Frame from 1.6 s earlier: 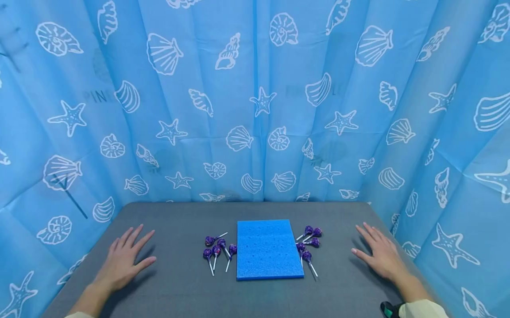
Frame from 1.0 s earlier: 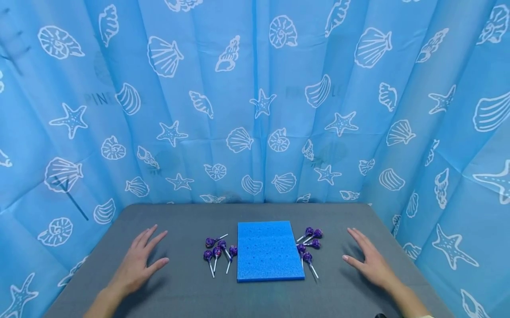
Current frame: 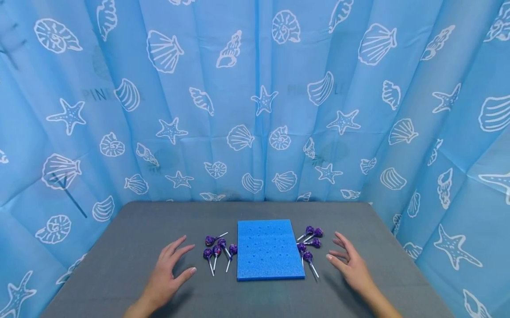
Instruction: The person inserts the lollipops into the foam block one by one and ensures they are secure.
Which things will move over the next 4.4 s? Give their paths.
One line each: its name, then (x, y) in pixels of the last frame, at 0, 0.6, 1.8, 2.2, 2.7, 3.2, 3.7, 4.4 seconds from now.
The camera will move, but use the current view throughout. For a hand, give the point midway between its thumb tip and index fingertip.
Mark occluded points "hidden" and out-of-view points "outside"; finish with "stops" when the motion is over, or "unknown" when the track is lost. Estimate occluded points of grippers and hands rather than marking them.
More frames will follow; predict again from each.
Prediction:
purple lollipop: (308, 259) (308, 259) (308, 259) (308, 255) (309, 255) (307, 239) (299, 220) (293, 214)
left hand: (200, 256) (225, 261) (245, 267) stops
right hand: (336, 244) (320, 246) (311, 253) (311, 255) (312, 253) (311, 235) (304, 218) (297, 211)

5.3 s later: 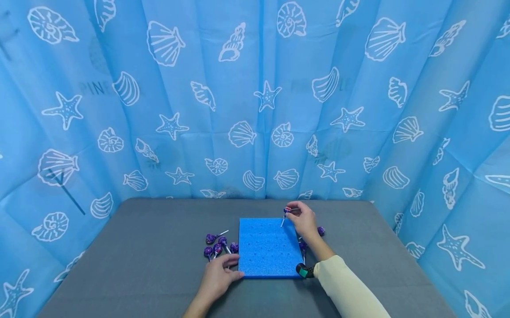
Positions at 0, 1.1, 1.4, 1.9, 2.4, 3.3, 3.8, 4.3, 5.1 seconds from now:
purple lollipop: (310, 230) (310, 230) (310, 230) (310, 230) (310, 230) (313, 227) (313, 224) (310, 219) (297, 218)
right hand: (292, 210) (288, 212) (290, 211) (301, 210) (312, 217) (315, 223) (315, 219) (314, 213) (302, 215)

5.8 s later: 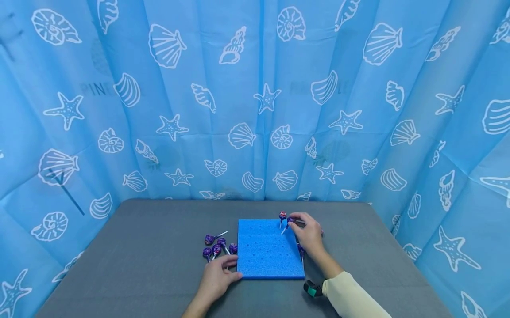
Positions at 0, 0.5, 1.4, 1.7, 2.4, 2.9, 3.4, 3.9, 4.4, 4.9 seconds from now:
purple lollipop: hidden (320, 232) (320, 232) (320, 232) (320, 232) (320, 232) (320, 232) (319, 232) (319, 230) (315, 218)
right hand: (294, 220) (291, 221) (291, 221) (293, 220) (304, 222) (315, 226) (321, 229) (325, 227) (323, 226) (321, 215)

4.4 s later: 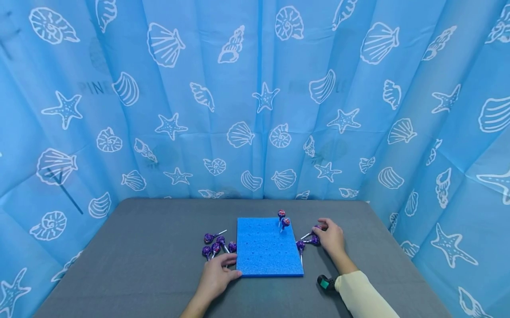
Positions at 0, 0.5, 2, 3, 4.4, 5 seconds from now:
purple lollipop: (317, 228) (314, 216) (282, 192) (272, 207) (271, 212) (271, 214)
right hand: (322, 224) (319, 213) (285, 191) (274, 205) (273, 210) (277, 206)

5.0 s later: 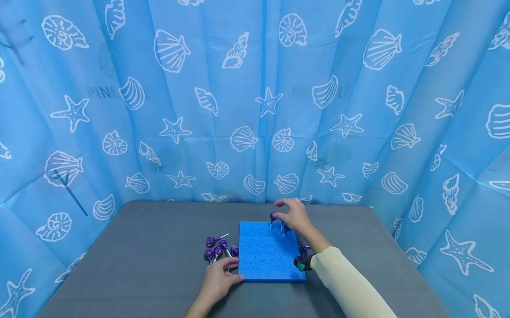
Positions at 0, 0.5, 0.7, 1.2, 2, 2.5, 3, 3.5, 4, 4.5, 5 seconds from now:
purple lollipop: hidden (317, 246) (317, 246) (317, 246) (317, 246) (317, 245) (316, 240) (312, 233) (311, 220) (300, 209) (287, 209)
right hand: (279, 210) (294, 209) (300, 212) (310, 225) (322, 241) (323, 243) (321, 238) (318, 230) (316, 218) (305, 206) (292, 207)

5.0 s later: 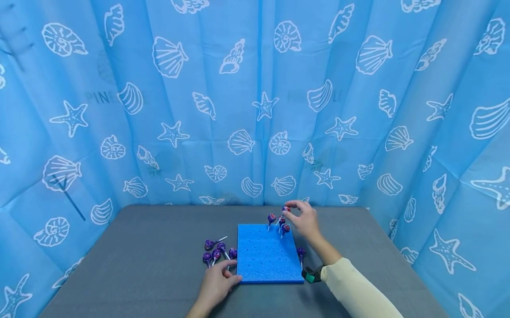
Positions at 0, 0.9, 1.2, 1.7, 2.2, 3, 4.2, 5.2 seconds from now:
purple lollipop: (284, 210) (278, 219) (277, 220) (276, 221) stops
right hand: (290, 209) (279, 220) (278, 220) (278, 222) (278, 222) (286, 219) (302, 239) (305, 245)

